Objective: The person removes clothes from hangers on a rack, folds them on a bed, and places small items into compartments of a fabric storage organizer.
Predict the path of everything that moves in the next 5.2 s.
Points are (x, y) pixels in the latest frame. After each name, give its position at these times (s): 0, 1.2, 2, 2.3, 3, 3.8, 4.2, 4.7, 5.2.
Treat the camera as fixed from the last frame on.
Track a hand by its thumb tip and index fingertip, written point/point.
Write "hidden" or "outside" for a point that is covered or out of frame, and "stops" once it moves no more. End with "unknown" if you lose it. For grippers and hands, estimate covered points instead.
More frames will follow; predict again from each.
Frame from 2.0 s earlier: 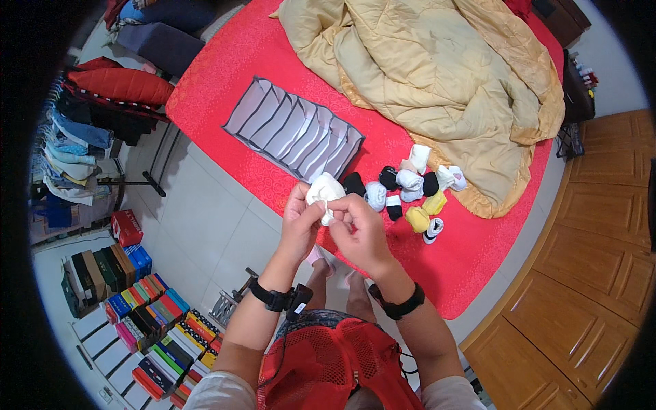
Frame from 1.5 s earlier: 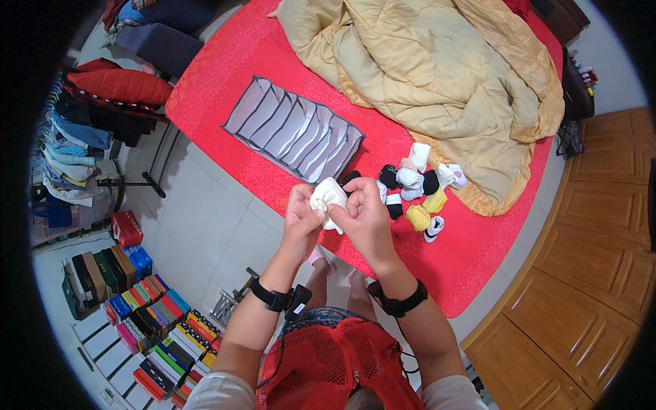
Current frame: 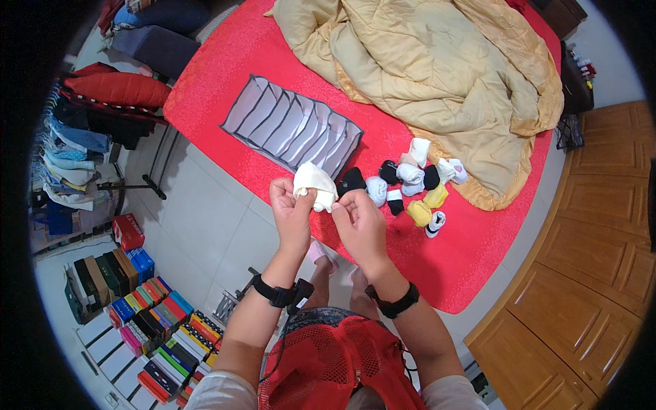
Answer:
cream rolled socks: (315, 186) (302, 187) (320, 181) (336, 158) (324, 167) stops
pale blue rolled socks: (376, 190) (376, 190) (376, 190) (376, 190) (376, 190) (373, 188) (372, 192) (350, 142) (338, 144)
left hand: (310, 190)/(292, 189) (307, 191)/(292, 175) (319, 210)/(308, 197) (319, 204)/(322, 182) (319, 207)/(314, 177) (320, 206)/(319, 180) (323, 199)/(330, 179) (328, 198)/(328, 184) (328, 196)/(329, 190)
right hand: (335, 207)/(340, 207) (318, 214)/(327, 214) (327, 180)/(330, 184) (343, 162)/(349, 167) (330, 171)/(339, 168) (377, 191)/(385, 180) (373, 197)/(376, 187) (359, 157)/(369, 146) (346, 150)/(350, 146)

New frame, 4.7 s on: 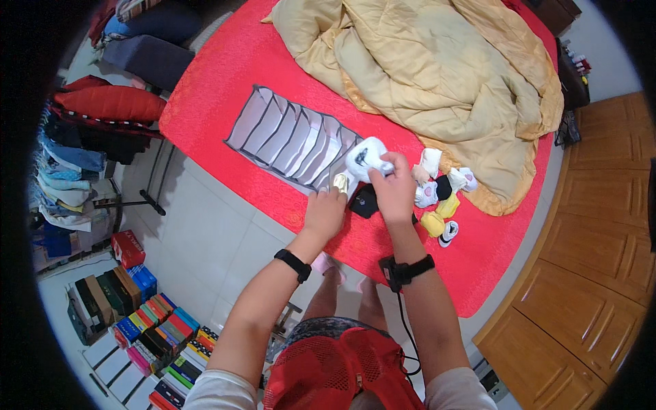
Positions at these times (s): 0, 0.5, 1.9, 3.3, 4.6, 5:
pale blue rolled socks: (367, 159) (353, 160) (360, 165) stops
black rolled socks: (364, 201) (364, 201) (384, 191) (318, 177) (326, 178) (326, 178)
left hand: (340, 213)/(340, 199) (340, 211)/(341, 205) (317, 208)/(331, 194) (320, 216)/(328, 202) (319, 205)/(320, 194) (322, 202)/(327, 181)
right hand: (374, 173)/(384, 161) (358, 164)/(362, 160) (386, 193)/(402, 185) (327, 184)/(336, 176) (426, 164)/(438, 158) (428, 160)/(433, 154)

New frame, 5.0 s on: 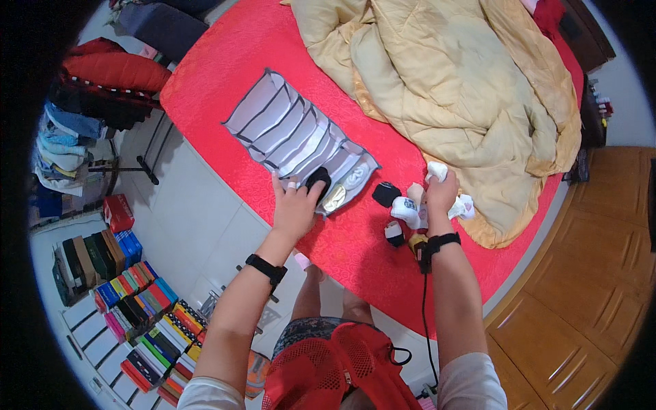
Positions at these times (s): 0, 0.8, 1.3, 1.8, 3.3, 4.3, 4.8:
white folded socks: (437, 171) (332, 166) (338, 163) stops
white socks with blue print: (404, 209) (404, 209) (404, 209) (404, 209) (362, 225) (337, 219) (289, 186)
red rolled socks: hidden hidden hidden hidden hidden (386, 221) (340, 158)
left hand: (312, 206)/(320, 186) (314, 207)/(319, 192) (314, 205)/(319, 195) (317, 210)/(328, 180) (370, 232)/(360, 209) (346, 233)/(337, 203) (302, 198)/(289, 173)
right hand: (430, 179)/(437, 174) (341, 168)/(339, 160) (340, 171)/(341, 161) (355, 180)/(352, 166) (395, 251)/(404, 239) (366, 228)/(380, 202) (335, 172)/(340, 149)

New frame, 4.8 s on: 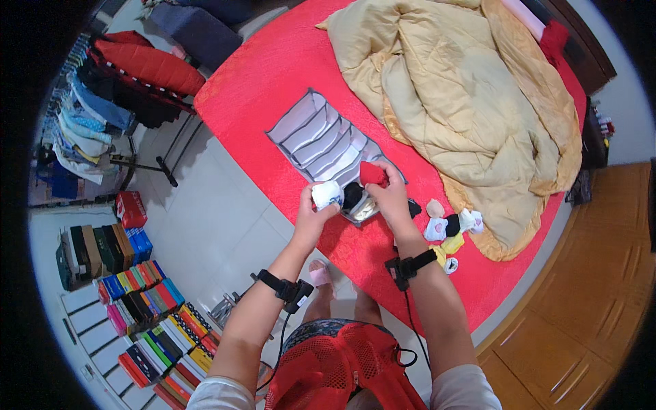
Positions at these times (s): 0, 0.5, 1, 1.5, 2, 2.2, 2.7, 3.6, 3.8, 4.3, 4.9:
white socks with blue print: (327, 195) (340, 176) (338, 179) (336, 181) stops
red rolled socks: (372, 173) (358, 170) (349, 175) (347, 175) (354, 170) stops
beige rolled socks: (435, 209) (435, 209) (435, 209) (435, 209) (435, 209) (435, 209) (430, 206) (385, 156) (370, 154) stops
left hand: (338, 206)/(326, 184) (342, 188)/(332, 167) (334, 186)/(335, 181) (347, 198)/(337, 196) (349, 207)/(351, 196) (360, 219)/(365, 211) (357, 227)/(361, 209) (360, 207)/(352, 180) (365, 202)/(355, 174) (368, 208)/(353, 182) (366, 208)/(354, 182)
right hand: (367, 185)/(372, 166) (368, 172)/(356, 160) (353, 172)/(351, 170) (353, 176)/(351, 172) (414, 176)/(408, 165) (456, 202)/(451, 192) (431, 215)/(434, 206) (388, 160)/(392, 149) (375, 158)/(380, 149) (369, 161)/(373, 155) (371, 172)/(370, 165)

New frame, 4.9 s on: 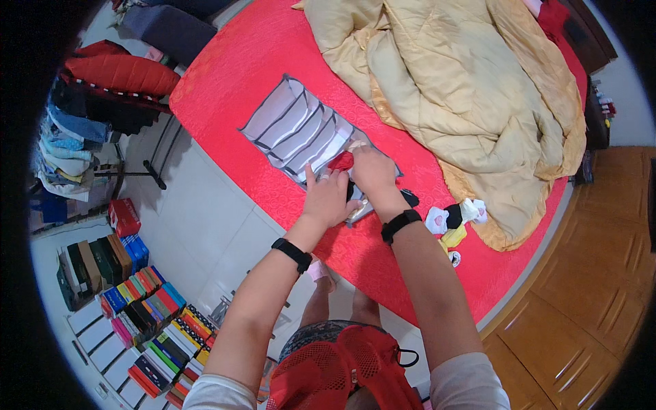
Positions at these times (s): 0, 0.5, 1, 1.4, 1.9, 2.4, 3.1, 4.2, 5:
black rolled socks: (409, 198) (409, 198) (397, 206) (398, 217) (401, 235) (388, 234) (336, 190) (315, 162) (305, 161)
black rolled socks: (453, 215) (453, 215) (453, 215) (453, 215) (451, 212) (458, 206) (361, 183) (329, 141) (323, 149)
left hand: (358, 203)/(342, 175) (364, 217)/(373, 199) (377, 255)/(387, 239) (391, 236)/(390, 203) (395, 244)/(394, 214) (389, 245)/(383, 213) (342, 205)/(335, 168) (312, 175)/(306, 158) (307, 179)/(303, 177)
right hand: (361, 162)/(359, 155) (436, 192)/(435, 184) (394, 212)/(398, 192) (391, 214)/(393, 203) (457, 211)/(465, 202) (459, 213)/(465, 196) (356, 181)/(357, 162) (328, 142)/(340, 131) (329, 154)/(327, 140)

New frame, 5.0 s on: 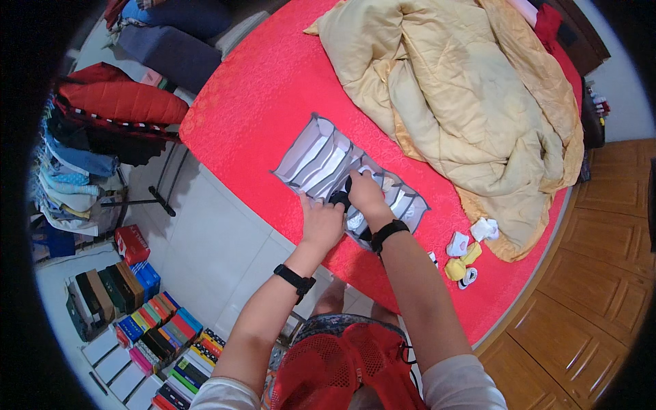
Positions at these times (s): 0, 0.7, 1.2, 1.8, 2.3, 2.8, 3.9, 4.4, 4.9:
white rolled socks: (480, 229) (480, 229) (474, 223) (471, 226) (405, 179) (371, 168) (366, 171) (359, 172) (359, 172)
black and white socks: (433, 259) (433, 259) (433, 259) (424, 265) (376, 257) (345, 233) (345, 237) (325, 210) (323, 191)
left hand: (340, 215)/(336, 213) (403, 239)/(412, 229) (418, 268)/(428, 256) (418, 269)/(416, 255) (376, 267)/(368, 253) (344, 243)/(335, 231) (344, 246)/(336, 231) (330, 219)/(318, 209) (325, 207)/(311, 190)
right hand: (356, 188)/(353, 174) (457, 209)/(457, 198) (473, 233)/(483, 220) (469, 229)/(476, 221) (406, 186)/(413, 172) (381, 174)/(381, 160) (375, 178)/(373, 167) (341, 196)/(342, 193) (311, 195)/(319, 181)

